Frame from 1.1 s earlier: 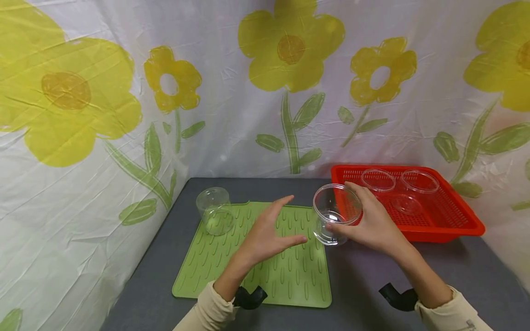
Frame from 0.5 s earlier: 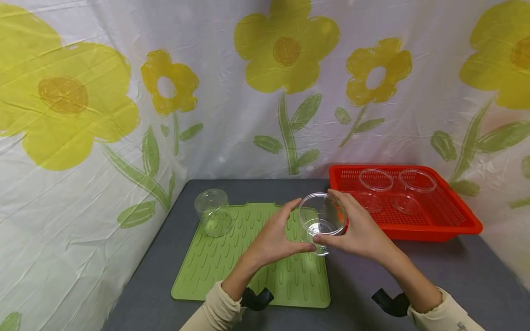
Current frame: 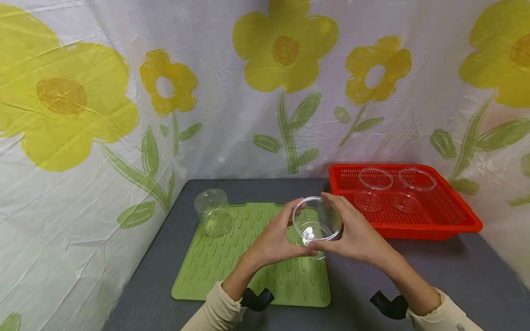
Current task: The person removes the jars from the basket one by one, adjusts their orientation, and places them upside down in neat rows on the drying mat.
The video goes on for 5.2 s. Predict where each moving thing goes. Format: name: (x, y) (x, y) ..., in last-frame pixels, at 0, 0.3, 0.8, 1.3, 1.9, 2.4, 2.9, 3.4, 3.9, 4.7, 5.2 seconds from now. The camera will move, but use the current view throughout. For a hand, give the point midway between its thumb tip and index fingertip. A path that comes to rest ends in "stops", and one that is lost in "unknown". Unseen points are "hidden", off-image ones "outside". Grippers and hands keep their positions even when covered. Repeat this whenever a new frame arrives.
clear plastic jar: (316, 227) (314, 227) (308, 226) (310, 226) (315, 229) (314, 230) (309, 234) (307, 236) (307, 237) (310, 235) (312, 232)
left hand: (306, 224) (305, 223) (297, 223) (297, 222) (298, 224) (293, 223) (300, 227) (306, 231) (302, 231) (288, 224) (284, 223)
right hand: (310, 218) (310, 218) (317, 221) (316, 224) (313, 229) (313, 231) (310, 235) (308, 238) (309, 239) (320, 231) (325, 229)

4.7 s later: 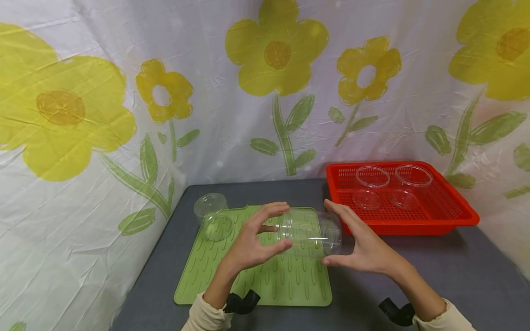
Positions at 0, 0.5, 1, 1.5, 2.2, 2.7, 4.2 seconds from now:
clear plastic jar: (308, 234) (310, 231) (312, 232) (310, 233) (310, 235) (310, 234) (294, 218)
left hand: (285, 224) (282, 223) (283, 223) (288, 224) (307, 238) (307, 241) (280, 222)
right hand: (318, 229) (323, 227) (324, 227) (322, 226) (315, 229) (312, 228) (302, 214)

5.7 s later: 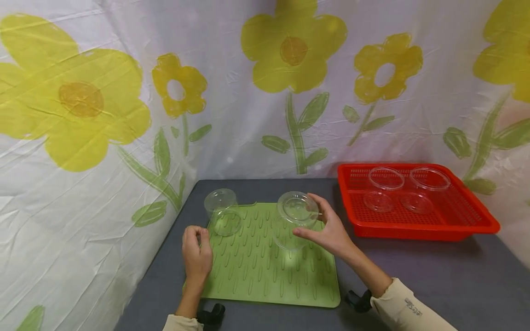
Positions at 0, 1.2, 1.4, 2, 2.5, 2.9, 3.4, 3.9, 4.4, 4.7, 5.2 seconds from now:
clear plastic jar: (295, 221) (266, 214) stops
left hand: (200, 232) (206, 244) stops
right hand: (296, 211) (266, 202) (265, 202) (262, 203) (262, 203) (270, 196) (300, 180) (342, 165) (372, 164) (382, 169) (386, 176)

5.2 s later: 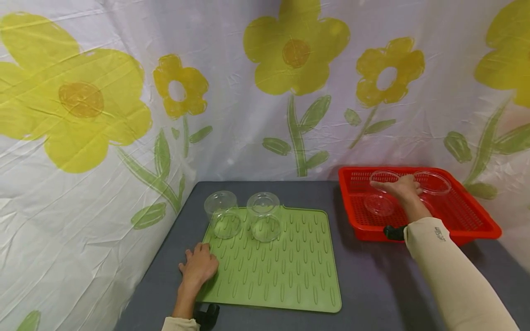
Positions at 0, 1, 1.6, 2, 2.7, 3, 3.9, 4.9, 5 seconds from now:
clear plastic jar: (382, 193) (381, 191) (378, 180) (364, 176) (331, 201) (325, 210) (311, 228) stops
left hand: (205, 249) (205, 249) (205, 247) (202, 239) (242, 221) (266, 221) (300, 224) (292, 219) (293, 220)
right hand: (387, 180) (381, 179) (377, 166) (362, 162) (326, 186) (319, 195) (305, 215) (313, 225) (313, 226)

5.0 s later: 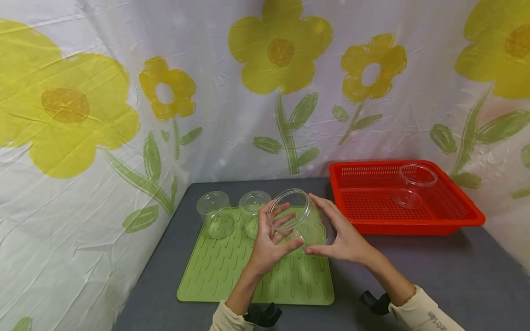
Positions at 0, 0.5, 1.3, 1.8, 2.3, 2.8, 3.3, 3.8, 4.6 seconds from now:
clear plastic jar: (298, 222) (301, 224) (301, 232) (300, 235) (303, 232) (304, 226) (304, 221) (303, 219) (313, 210)
left hand: (282, 217) (283, 217) (289, 223) (290, 228) (283, 226) (276, 223) (276, 220) (276, 219) (252, 222)
right hand: (302, 222) (304, 223) (303, 234) (302, 236) (308, 230) (322, 215) (321, 211) (319, 208) (330, 200)

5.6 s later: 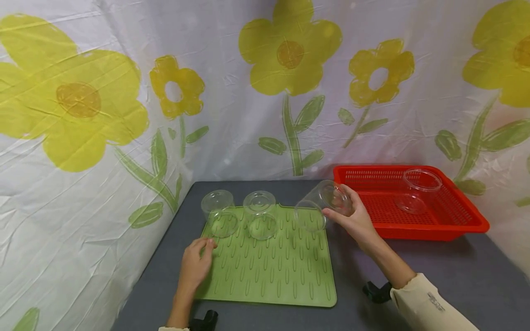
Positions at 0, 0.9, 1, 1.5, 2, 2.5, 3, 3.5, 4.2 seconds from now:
clear plastic jar: (321, 206) (308, 215) (307, 215) (306, 215) stops
right hand: (328, 196) (306, 201) (305, 201) (302, 202) (298, 202) (300, 201) (308, 198) (337, 179) (394, 174)

